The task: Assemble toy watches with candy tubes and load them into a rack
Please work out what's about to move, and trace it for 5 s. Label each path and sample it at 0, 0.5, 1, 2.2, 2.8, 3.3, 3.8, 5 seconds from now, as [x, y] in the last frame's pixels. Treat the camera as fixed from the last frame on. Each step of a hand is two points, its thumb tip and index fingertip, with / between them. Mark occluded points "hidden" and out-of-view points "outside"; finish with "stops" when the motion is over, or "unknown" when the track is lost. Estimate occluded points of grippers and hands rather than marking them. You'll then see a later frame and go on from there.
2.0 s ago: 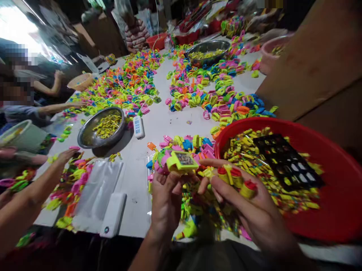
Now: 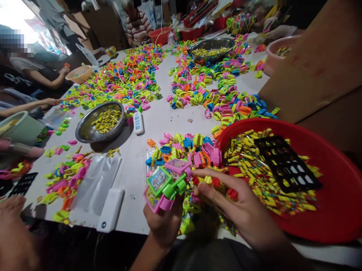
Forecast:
bunch of pink and green toy watches: [165, 185] [169, 184] [172, 184] [177, 195] [167, 170] [162, 187] [167, 199] [162, 181]
bunch of red and yellow candy tubes: [215, 185] [224, 184] [218, 176] [221, 188] [226, 184] [222, 192] [219, 195] [203, 177]
right hand: [194, 178]/[186, 173] [200, 176]/[193, 178] [200, 164]/[197, 171] [198, 179]/[192, 177] [207, 173]/[202, 161] [192, 181]/[195, 186] [191, 185]/[184, 182] [201, 168]/[195, 165]

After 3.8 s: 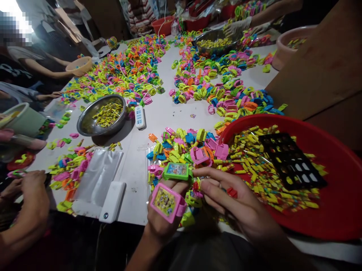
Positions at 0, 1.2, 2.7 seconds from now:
bunch of pink and green toy watches: [170, 193] [164, 175] [184, 168]
bunch of red and yellow candy tubes: [225, 190] [207, 172] hidden
left hand: [182, 193]/[188, 182] [177, 178]/[181, 168] [189, 180]/[199, 174]
right hand: [196, 179]/[188, 177] [205, 163]/[198, 159] [205, 169]/[200, 174]

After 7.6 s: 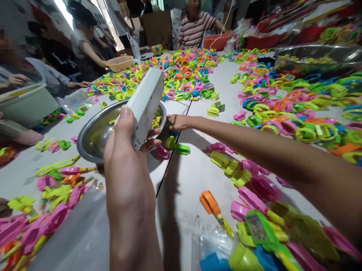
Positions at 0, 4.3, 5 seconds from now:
white remote control: [145, 105] [178, 149] [178, 149]

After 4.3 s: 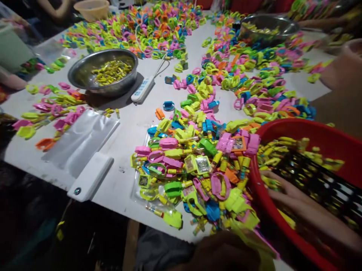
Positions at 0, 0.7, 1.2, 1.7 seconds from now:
yellow toy watch: hidden hidden [287, 197] [270, 221]

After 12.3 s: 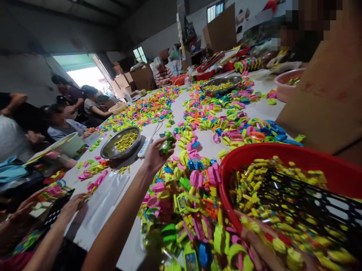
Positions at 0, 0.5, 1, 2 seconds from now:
bunch of green toy watches: [167, 144] [193, 241] [198, 258] [158, 233]
left hand: [168, 136]/[173, 139] [199, 252]/[204, 250] outside/[204, 268] [164, 218]/[170, 213]

